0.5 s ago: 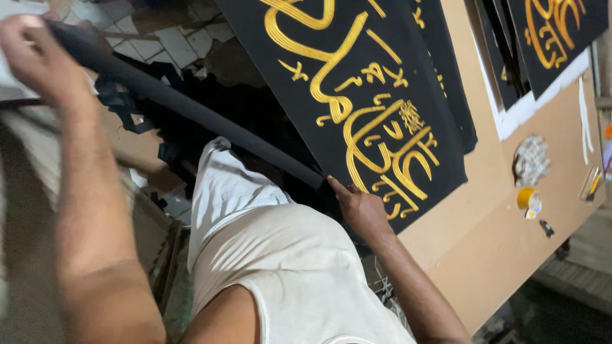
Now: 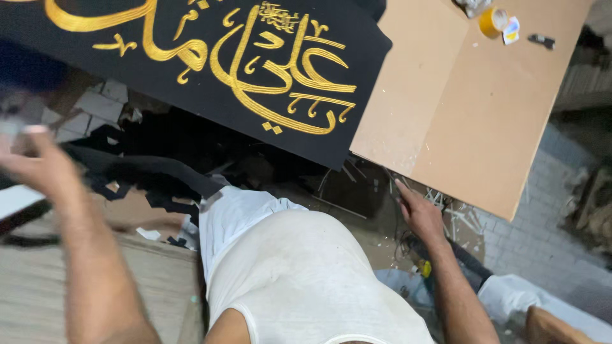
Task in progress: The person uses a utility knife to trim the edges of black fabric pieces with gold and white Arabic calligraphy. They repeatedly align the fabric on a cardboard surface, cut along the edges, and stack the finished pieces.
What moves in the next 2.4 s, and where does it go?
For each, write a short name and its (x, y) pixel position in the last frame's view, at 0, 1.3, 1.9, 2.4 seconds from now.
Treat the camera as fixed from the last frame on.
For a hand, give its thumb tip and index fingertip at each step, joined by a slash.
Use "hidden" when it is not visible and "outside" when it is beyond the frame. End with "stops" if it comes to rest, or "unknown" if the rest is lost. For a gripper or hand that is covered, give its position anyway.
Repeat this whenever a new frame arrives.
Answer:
teal utility knife: (398, 191) (358, 163) (175, 82) (171, 84)
black fabric panel with gold calligraphy: (368, 8) (315, 12) outside outside
left hand: (76, 113)/(39, 108) (164, 81)/(167, 80) (157, 72)/(162, 76) (150, 72)/(151, 73)
right hand: (398, 202)/(397, 181) (348, 170)/(363, 153) (195, 100)/(170, 74) (186, 95)/(165, 75)

